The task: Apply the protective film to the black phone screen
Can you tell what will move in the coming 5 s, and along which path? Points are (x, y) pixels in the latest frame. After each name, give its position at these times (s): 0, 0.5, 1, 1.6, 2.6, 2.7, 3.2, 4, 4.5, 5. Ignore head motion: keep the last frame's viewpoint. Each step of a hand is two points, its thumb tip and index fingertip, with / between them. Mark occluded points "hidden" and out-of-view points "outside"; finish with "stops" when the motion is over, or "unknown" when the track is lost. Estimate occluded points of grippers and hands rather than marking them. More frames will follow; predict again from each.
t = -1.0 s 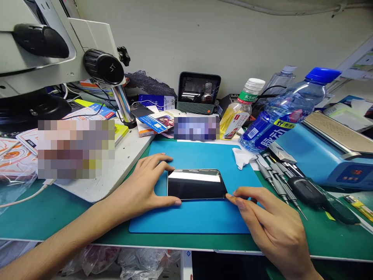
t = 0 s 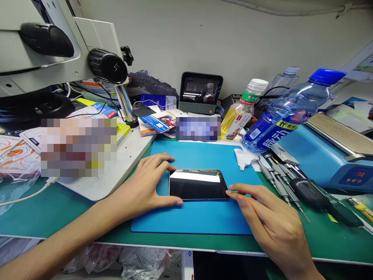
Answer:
white cleaning cloth: (245, 159) (245, 159) (245, 159) (236, 187) (217, 190) (212, 178) (208, 183) (193, 175) (183, 174) (177, 177)
right hand: (239, 197)/(227, 193) (224, 194)/(219, 173) (243, 205)/(233, 195) (243, 197)/(237, 190) (206, 222)/(212, 192) (203, 204)/(208, 180) (199, 211)/(202, 185) (184, 201)/(189, 176) (178, 200)/(182, 174) (169, 203)/(172, 177)

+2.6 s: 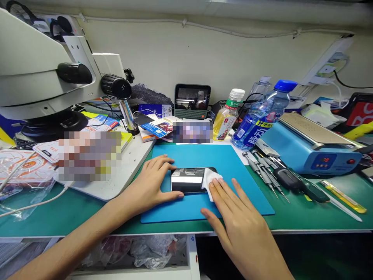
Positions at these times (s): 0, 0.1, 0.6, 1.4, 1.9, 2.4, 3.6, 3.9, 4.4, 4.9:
white cleaning cloth: (210, 181) (206, 172) (203, 177) (190, 171) (182, 170) (178, 174) (172, 184) (172, 175) (174, 175) (178, 177)
left hand: (182, 194)/(177, 171) (182, 194)/(177, 171) (182, 194)/(177, 172) (181, 193)/(177, 171) (180, 193)/(177, 171) (179, 192)/(176, 171) (179, 194)/(182, 164) (178, 190)/(180, 162) (178, 190)/(180, 168) (182, 196)/(181, 165)
right hand: (203, 208)/(207, 184) (200, 194)/(203, 175) (198, 200)/(199, 179) (185, 193)/(187, 173) (179, 192)/(181, 172) (172, 195)/(173, 175) (171, 206)/(168, 185) (173, 189)/(173, 172) (175, 185)/(174, 171) (180, 190)/(180, 177)

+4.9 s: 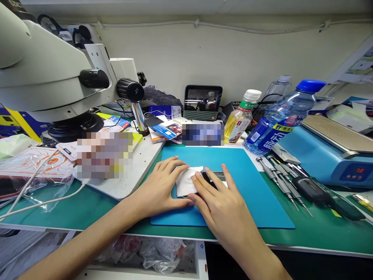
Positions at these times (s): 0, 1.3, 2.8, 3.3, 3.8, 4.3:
white cleaning cloth: (188, 181) (199, 178) (215, 187) (214, 180) (214, 177) (232, 179)
right hand: (191, 195)/(190, 180) (200, 193)/(200, 178) (220, 210)/(218, 186) (221, 198)/(219, 178) (224, 191)/(220, 175) (228, 198)/(224, 194)

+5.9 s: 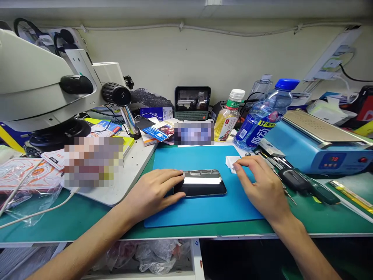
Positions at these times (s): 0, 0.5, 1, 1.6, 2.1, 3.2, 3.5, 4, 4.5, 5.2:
left hand: (182, 192)/(186, 177) (177, 193)/(186, 183) (178, 194)/(185, 184) stops
right hand: (235, 166)/(234, 166) (226, 174)/(221, 174) (226, 175)/(220, 176) (225, 175)/(220, 176) (223, 179)/(221, 178) (218, 184)/(220, 177) stops

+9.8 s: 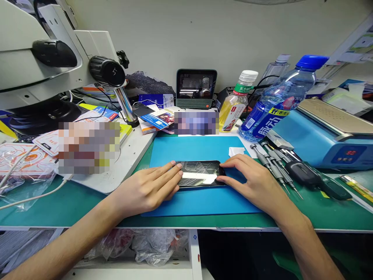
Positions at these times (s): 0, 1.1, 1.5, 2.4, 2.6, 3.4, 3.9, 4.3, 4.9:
left hand: (176, 186)/(184, 175) (176, 185)/(183, 175) (176, 185)/(184, 175) (175, 185)/(185, 175) (175, 184)/(186, 174) (180, 188)/(177, 147) (178, 186)/(181, 152) (179, 186)/(178, 158) (180, 187)/(176, 159)
right hand: (219, 176)/(222, 168) (218, 179)/(217, 156) (213, 187)/(211, 156) (211, 186)/(207, 159) (211, 186)/(207, 159) (213, 184)/(212, 158) (210, 186)/(208, 160) stops

